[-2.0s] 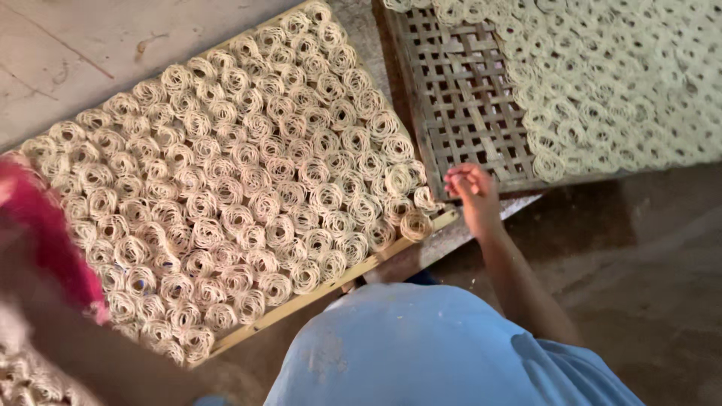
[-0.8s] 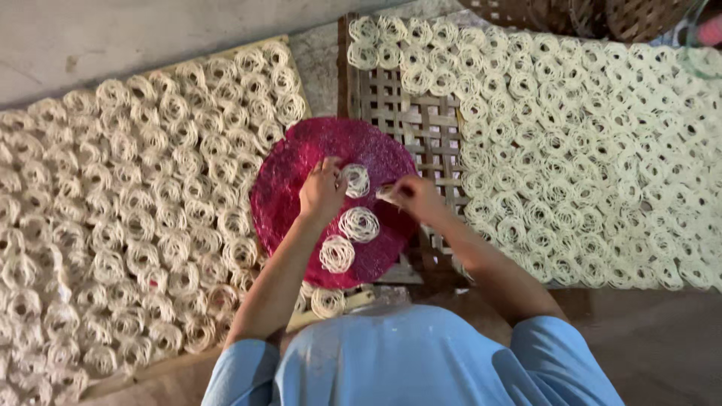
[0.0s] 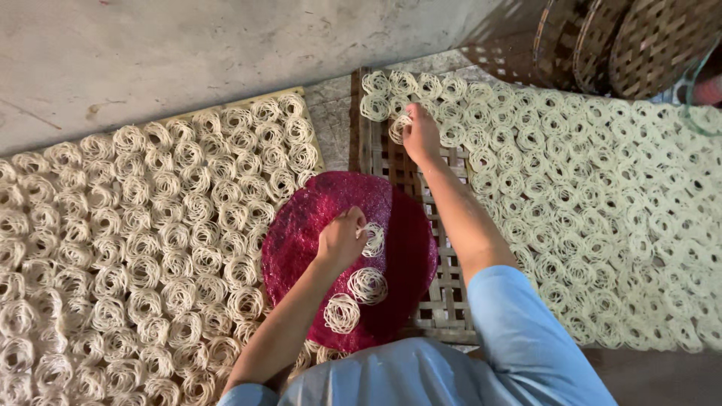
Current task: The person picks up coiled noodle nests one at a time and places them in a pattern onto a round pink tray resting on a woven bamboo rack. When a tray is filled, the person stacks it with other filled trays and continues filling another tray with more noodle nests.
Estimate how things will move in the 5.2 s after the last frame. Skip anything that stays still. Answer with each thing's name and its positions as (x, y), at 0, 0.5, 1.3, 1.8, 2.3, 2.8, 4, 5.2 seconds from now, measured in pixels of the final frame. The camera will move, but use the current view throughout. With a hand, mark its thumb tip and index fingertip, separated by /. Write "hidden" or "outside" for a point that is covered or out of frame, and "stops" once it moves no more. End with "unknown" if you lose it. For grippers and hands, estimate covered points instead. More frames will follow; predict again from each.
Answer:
coiled noodle nest: (371, 239) (400, 233) (376, 126) stops
coiled noodle nest: (368, 285) (368, 285) (368, 285) (374, 285) (430, 252) (454, 152) stops
coiled noodle nest: (342, 314) (342, 314) (342, 314) (342, 314) (342, 314) (344, 316) (463, 222) (459, 179)
left hand: (365, 231)/(360, 222) (380, 220)/(381, 214) (326, 265)/(321, 252) (366, 287)/(360, 276) (370, 304)/(367, 289) (338, 314)/(335, 296) (350, 321)/(350, 303) (347, 315)/(346, 301)
right hand: (403, 120)/(406, 103) (398, 231)/(394, 223) (387, 123)/(388, 97) (390, 290)/(387, 285) (432, 240)/(430, 240) (457, 145)/(463, 131) (462, 215)/(456, 213) (425, 209)/(433, 196)

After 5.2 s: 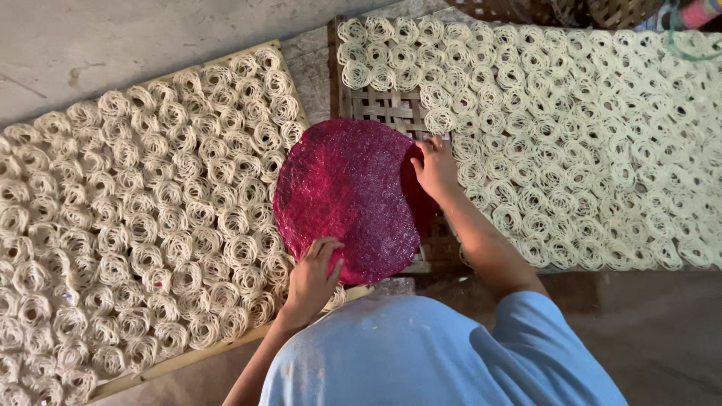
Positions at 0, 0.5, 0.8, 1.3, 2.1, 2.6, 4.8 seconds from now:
round pink tray: (354, 200) (357, 200) (387, 192) (434, 275) outside outside outside
left hand: (340, 260)/(338, 247) (345, 277)/(344, 264) (348, 291)/(348, 279) (372, 318)/(377, 306) (549, 295)/(554, 285) (580, 247)/(580, 238) (607, 243)/(604, 228)
right hand: (412, 161)/(420, 147) (411, 143)/(419, 137) (461, 141)/(465, 140) (510, 239)/(513, 231) outside outside unknown

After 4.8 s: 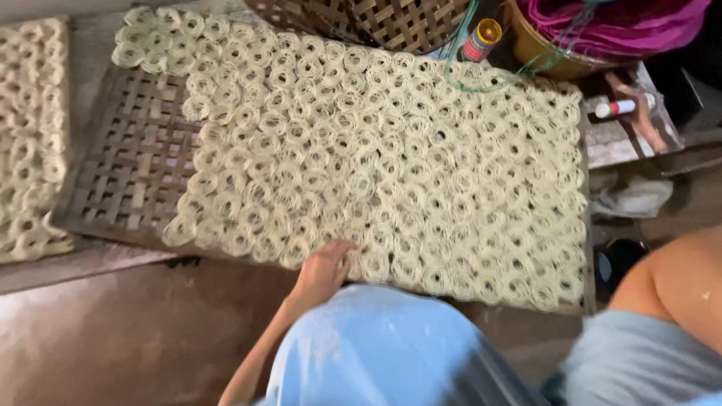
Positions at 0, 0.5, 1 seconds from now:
left hand: (348, 252)/(353, 238) (342, 253)/(347, 236) (338, 263)/(343, 248)

